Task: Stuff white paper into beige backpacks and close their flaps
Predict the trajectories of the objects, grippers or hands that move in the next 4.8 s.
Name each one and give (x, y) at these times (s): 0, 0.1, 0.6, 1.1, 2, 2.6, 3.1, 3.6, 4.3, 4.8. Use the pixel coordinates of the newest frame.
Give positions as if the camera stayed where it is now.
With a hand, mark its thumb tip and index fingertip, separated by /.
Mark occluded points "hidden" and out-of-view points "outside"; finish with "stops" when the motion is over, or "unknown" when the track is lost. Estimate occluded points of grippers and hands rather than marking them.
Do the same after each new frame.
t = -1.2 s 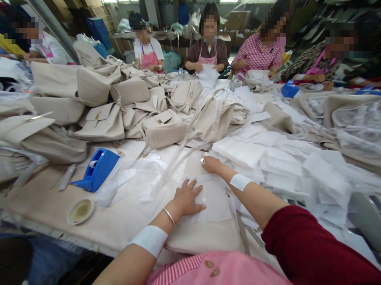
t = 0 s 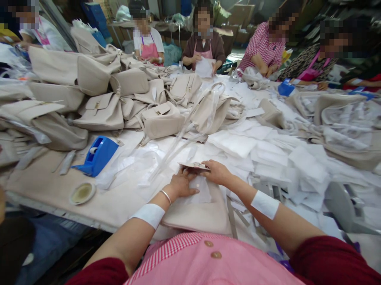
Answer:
large white paper sheet: (201, 191) (201, 190) (204, 192) (198, 190) (198, 187) (200, 187) (201, 185) (195, 195) (196, 199) (197, 196)
left hand: (198, 192)/(198, 173) (199, 192)/(198, 173) (200, 192)/(198, 172) (198, 187)/(195, 171) (191, 179)/(194, 171) (191, 179)/(194, 171) (191, 179)/(195, 171) (191, 181)/(194, 174) (188, 200)/(177, 186) (186, 198)/(176, 192)
right hand: (203, 171)/(202, 164) (204, 169)/(203, 164) (197, 167)/(199, 153) (200, 182)/(203, 169) (205, 183)/(207, 172) (199, 154)/(201, 150) (197, 147)/(202, 145) (203, 183)/(197, 180) (198, 191)/(200, 189) (201, 181)/(207, 185)

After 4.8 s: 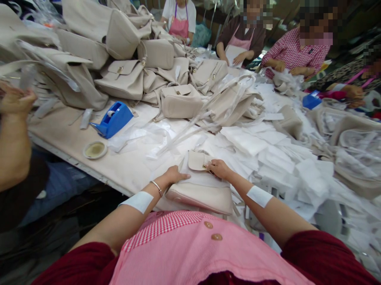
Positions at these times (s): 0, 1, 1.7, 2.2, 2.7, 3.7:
left hand: (189, 177)/(180, 171) (192, 175)/(188, 172) (189, 176)/(185, 171) stops
right hand: (206, 166)/(211, 171) (207, 173)/(209, 175) (207, 173)/(208, 178) (209, 167)/(213, 173) (211, 163)/(212, 169) (204, 171)/(204, 175)

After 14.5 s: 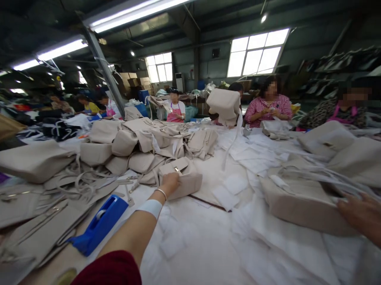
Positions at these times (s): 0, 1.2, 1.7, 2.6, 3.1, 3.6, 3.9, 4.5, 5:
beige backpack: (180, 179) outside outside outside outside outside outside outside outside

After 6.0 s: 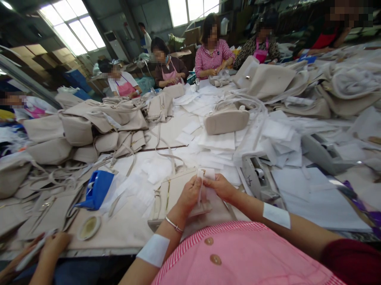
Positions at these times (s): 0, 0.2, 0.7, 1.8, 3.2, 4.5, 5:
small white wrapping paper: (204, 180) (204, 180) (206, 184) (208, 188) (217, 189) (226, 198) (223, 192)
left hand: (201, 178)/(206, 179) (200, 177)/(207, 173) (208, 181)/(213, 186) unknown
right hand: (204, 180)/(199, 182) (202, 182)/(204, 188) (207, 177)/(211, 185) (210, 189)/(211, 186) (277, 190)/(276, 194) (227, 196)/(230, 205) (225, 193)/(226, 188)

